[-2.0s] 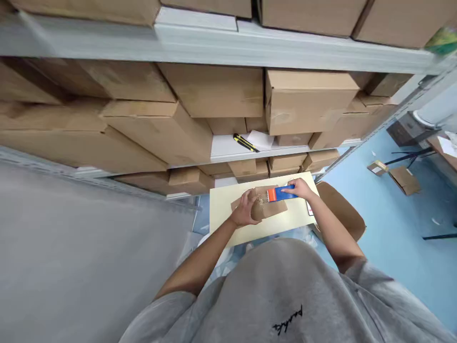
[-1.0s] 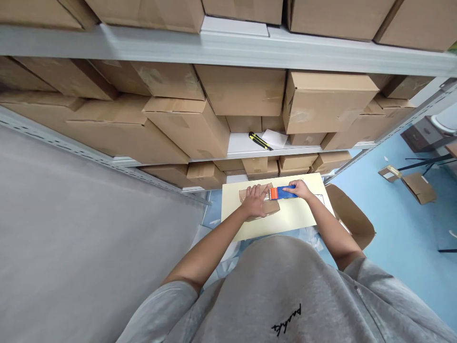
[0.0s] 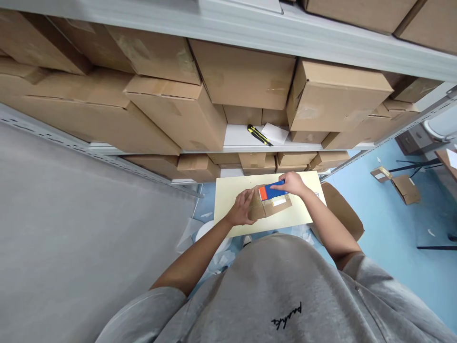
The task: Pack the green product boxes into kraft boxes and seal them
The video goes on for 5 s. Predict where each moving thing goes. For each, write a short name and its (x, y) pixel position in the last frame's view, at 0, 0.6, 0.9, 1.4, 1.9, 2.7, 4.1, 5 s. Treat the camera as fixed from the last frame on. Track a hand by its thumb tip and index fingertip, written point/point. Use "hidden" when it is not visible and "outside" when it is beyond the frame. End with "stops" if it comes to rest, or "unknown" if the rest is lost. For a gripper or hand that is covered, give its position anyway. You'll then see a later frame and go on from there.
small taped kraft box: (270, 203) (255, 205) (257, 203) (254, 204) (250, 202) hidden (249, 202) (250, 203)
blue and orange tape dispenser: (273, 191) (287, 195) (286, 195) (281, 194) (286, 193) (283, 193) (288, 198) (289, 202)
left hand: (255, 221)/(253, 190) (239, 224)/(232, 197) (245, 221)/(242, 195) (256, 221)/(257, 195) (252, 217)/(257, 198) unknown
right hand: (268, 186)/(284, 187) (288, 191)/(298, 194) (285, 191)/(294, 194) (278, 189)/(291, 193) (282, 190)/(295, 193) (278, 191)/(288, 190) (291, 197)/(292, 200) (287, 210)/(286, 204)

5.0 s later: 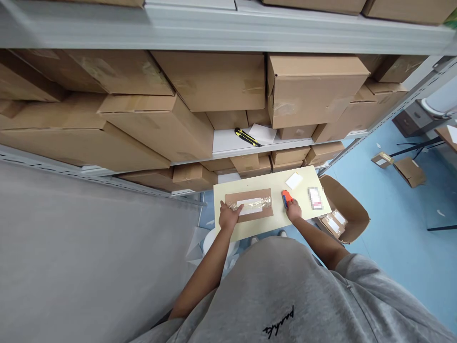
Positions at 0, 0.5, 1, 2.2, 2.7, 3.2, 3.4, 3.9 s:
white adhesive label: (294, 181) (294, 181) (294, 181) (294, 181) (292, 177) (293, 176) (292, 174) (275, 165)
left hand: (241, 204)/(226, 201) (235, 207)/(234, 209) (247, 201)/(238, 191) (289, 185)/(290, 185) (290, 180)/(290, 181) (291, 176)/(292, 178) (290, 177)/(290, 178) (287, 175)/(282, 167)
right hand: (286, 207)/(285, 201) (266, 200)/(266, 192) (281, 196)/(280, 190) (299, 189)/(295, 182) (296, 181)/(294, 176) (296, 175)/(295, 170) (294, 177)/(296, 169) (289, 179)/(286, 180)

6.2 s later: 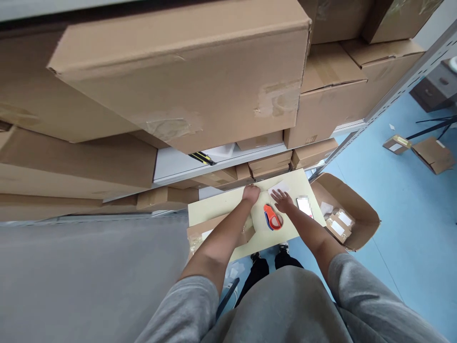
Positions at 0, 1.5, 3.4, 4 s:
white adhesive label: hidden (199, 254) (195, 230) (188, 236)
right hand: (275, 204)/(271, 194) (192, 250)/(203, 248) (225, 217)/(228, 220) (220, 203)/(223, 196)

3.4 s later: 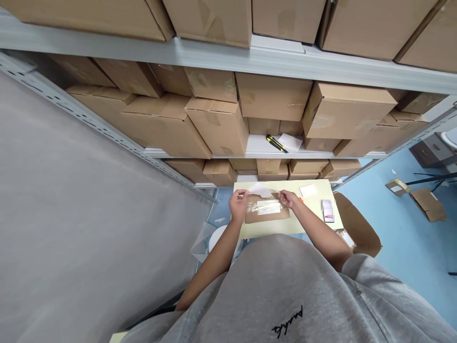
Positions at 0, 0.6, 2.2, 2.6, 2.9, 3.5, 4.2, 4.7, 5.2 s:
white adhesive label: (260, 191) (255, 194) (270, 203) (268, 197) (267, 200) (270, 199) (268, 205) stops
left hand: (247, 190)/(247, 193) (243, 194)/(242, 196) (263, 204)/(262, 207) (263, 200)/(263, 202) (260, 201)/(259, 203) (261, 200)/(260, 202) (256, 211)/(257, 212) stops
right hand: (278, 190)/(281, 192) (280, 178)/(280, 175) (277, 202)/(277, 201) (278, 198)/(277, 199) (277, 198)/(278, 198) (274, 198)/(278, 199) (275, 201)/(277, 203) (279, 206)/(278, 204) (280, 207)/(278, 203)

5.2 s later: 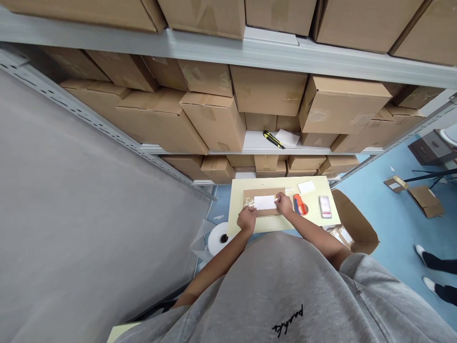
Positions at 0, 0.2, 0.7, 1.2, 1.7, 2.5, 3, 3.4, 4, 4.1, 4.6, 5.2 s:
small taped kraft box: (265, 202) (265, 202) (265, 202) (265, 202) (265, 202) (262, 202) (335, 210) (392, 240) (348, 237) (345, 239) (343, 240) (348, 243)
white adhesive label: (265, 202) (265, 202) (265, 202) (265, 202) (264, 202) (264, 203) (337, 213) (393, 242) (349, 237) (345, 239) (343, 241) (349, 243)
left hand: (255, 208)/(254, 212) (254, 208)/(255, 204) (261, 209)/(260, 197) (259, 206)/(259, 195) (256, 205)/(255, 196) (255, 201)/(246, 200) (329, 205)/(318, 196) (386, 232)/(373, 220) (347, 232)/(342, 223) (343, 234)/(339, 224) (341, 236)/(336, 226) (350, 244)/(348, 241)
right hand: (277, 202)/(275, 199) (277, 203)/(275, 198) (275, 206)/(269, 197) (273, 207)/(269, 196) (273, 206)/(270, 195) (274, 202)/(284, 193) (349, 220)/(363, 216) (405, 252)/(420, 256) (353, 245)/(363, 248) (349, 246)/(359, 251) (347, 246)/(356, 248) (356, 248)/(354, 244)

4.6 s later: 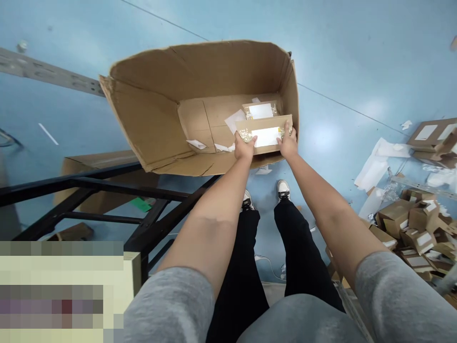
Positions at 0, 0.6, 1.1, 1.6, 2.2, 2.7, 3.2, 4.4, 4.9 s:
left hand: (255, 136)/(237, 130) (253, 205)/(250, 192) unknown
right hand: (275, 137)/(285, 120) (271, 190)/(264, 177) outside outside outside outside outside outside outside

